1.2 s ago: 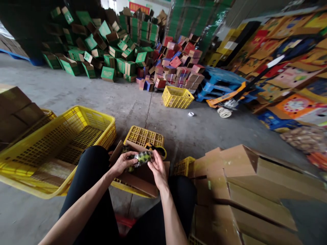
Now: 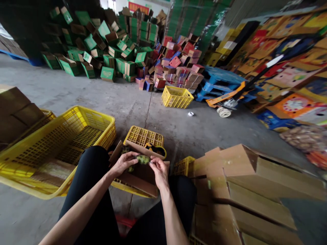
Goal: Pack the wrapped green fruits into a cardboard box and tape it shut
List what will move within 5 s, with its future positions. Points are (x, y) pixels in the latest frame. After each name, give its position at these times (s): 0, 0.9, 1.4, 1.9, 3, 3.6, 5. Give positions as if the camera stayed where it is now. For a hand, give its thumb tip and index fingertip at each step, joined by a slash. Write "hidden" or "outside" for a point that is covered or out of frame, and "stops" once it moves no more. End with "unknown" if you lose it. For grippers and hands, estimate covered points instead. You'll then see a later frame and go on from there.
left hand: (139, 160)/(140, 155) (137, 159)/(138, 151) (138, 162)/(138, 147) (138, 162)/(139, 155) (138, 161)/(139, 153) (139, 165)/(141, 154) (135, 154)/(138, 152)
right hand: (151, 162)/(152, 162) (155, 159)/(154, 153) (151, 160)/(150, 155) (151, 161)/(151, 157) (145, 163)/(145, 157) (142, 167)/(145, 158) (146, 164)/(147, 157)

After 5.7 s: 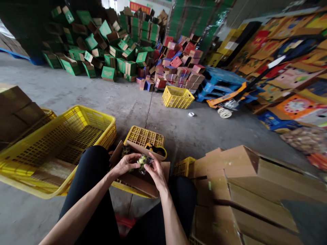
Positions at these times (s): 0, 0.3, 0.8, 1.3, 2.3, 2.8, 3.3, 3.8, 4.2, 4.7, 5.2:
plastic-wrapped green fruit: (144, 161) (144, 164) (150, 177) stops
plastic-wrapped green fruit: (131, 168) (131, 168) (131, 167) (139, 163) (144, 160) (145, 160) (146, 160) (143, 158) (146, 156) (145, 161) (144, 160)
left hand: (141, 165)/(142, 156) (142, 167)/(143, 159) (136, 160)/(137, 156) (136, 157)/(137, 153) (139, 162)/(141, 157) (139, 160)/(140, 156) (141, 166)/(141, 148) (138, 157)/(140, 155) (137, 158)/(139, 153) (139, 158)/(139, 157) (138, 157)/(134, 159)
right hand: (145, 164)/(148, 153) (148, 163)/(147, 157) (152, 175)/(147, 177) (146, 167)/(145, 158) (152, 160)/(151, 159) (153, 159)/(151, 159) (155, 159)/(154, 159) (152, 159)/(149, 157) (153, 159)/(151, 160) (153, 159)/(152, 164) (151, 160)/(152, 167)

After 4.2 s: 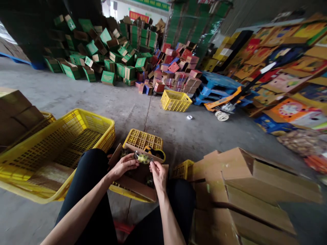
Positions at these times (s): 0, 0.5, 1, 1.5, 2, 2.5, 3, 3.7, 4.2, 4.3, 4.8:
plastic-wrapped green fruit: (144, 159) (143, 163) (142, 163) (142, 164) (140, 162) (140, 161) (141, 160) (138, 160) (141, 163) (140, 163) (141, 166)
left hand: (135, 161)/(137, 155) (137, 161)/(137, 160) (136, 160)/(132, 162) (136, 160)/(137, 153) (136, 161)/(136, 158) (132, 154)/(137, 156) (137, 165)/(139, 155) (136, 161)/(139, 159) (138, 166)/(142, 159) (138, 167)/(141, 158) (140, 171)/(140, 159)
right hand: (151, 162)/(149, 163) (151, 162)/(150, 167) (149, 162)/(150, 169) (148, 164)/(150, 172) (147, 164)/(147, 162) (146, 167)/(147, 156) (146, 165)/(142, 166) (146, 163)/(146, 157) (147, 165)/(150, 155) (147, 165)/(150, 154) (143, 167)/(143, 162)

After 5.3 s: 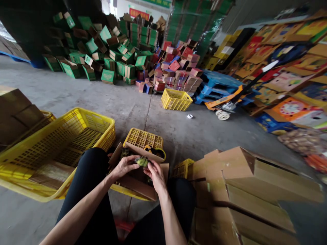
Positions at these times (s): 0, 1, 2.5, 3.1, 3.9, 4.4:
plastic-wrapped green fruit: (143, 162) (146, 163) (140, 164) (145, 165) (148, 167) (151, 170)
plastic-wrapped spotted green fruit: (125, 152) (125, 152) (125, 152) (125, 152) (125, 152) (130, 158)
left hand: (140, 166)/(141, 158) (139, 168)/(141, 153) (138, 167)/(139, 151) (136, 175)/(142, 155) (136, 165)/(138, 153) (131, 156)/(132, 152)
right hand: (148, 163)/(148, 160) (146, 166)/(150, 160) (147, 167)/(145, 165) (152, 167)/(150, 167) (155, 170)/(149, 166) (150, 173)/(148, 172)

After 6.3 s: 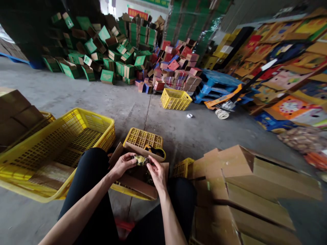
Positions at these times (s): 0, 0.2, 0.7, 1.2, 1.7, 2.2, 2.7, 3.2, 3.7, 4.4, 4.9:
left hand: (136, 160)/(135, 155) (137, 161)/(135, 157) (135, 156)/(133, 159) (134, 155)/(135, 155) (134, 155)/(134, 157) (134, 153)/(136, 158) (134, 153)/(137, 157) (137, 162)/(138, 156) (138, 165)/(140, 156) (139, 164)/(140, 157) (138, 162)/(140, 156)
right hand: (148, 163)/(147, 157) (149, 163)/(148, 162) (150, 162)/(151, 163) (152, 161)/(153, 162) (151, 161)/(152, 161) (149, 162)/(150, 162) (148, 162)/(147, 161) (151, 162)/(151, 159) (150, 162)/(149, 161) (147, 163)/(146, 163) (146, 164)/(147, 160)

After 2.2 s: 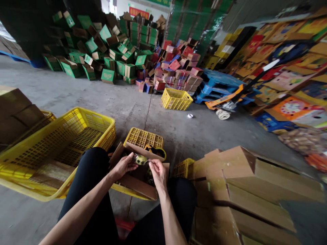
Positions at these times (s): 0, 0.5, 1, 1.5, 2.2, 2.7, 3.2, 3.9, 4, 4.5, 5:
left hand: (134, 152)/(137, 158) (134, 153)/(137, 157) (137, 162)/(138, 156) (139, 165)/(141, 156) (139, 164)/(141, 157) (138, 162)/(140, 156) (139, 166)/(139, 152) (138, 166)/(140, 153) (138, 166)/(140, 153) (139, 165)/(138, 150) (140, 168)/(140, 151)
right hand: (150, 162)/(150, 162) (148, 162)/(148, 161) (151, 162)/(151, 159) (151, 162)/(149, 161) (147, 163)/(147, 163) (146, 164)/(147, 159) (146, 166)/(149, 157) (145, 165)/(144, 159) (144, 166)/(144, 159) (141, 169)/(144, 157) (143, 169)/(144, 160)

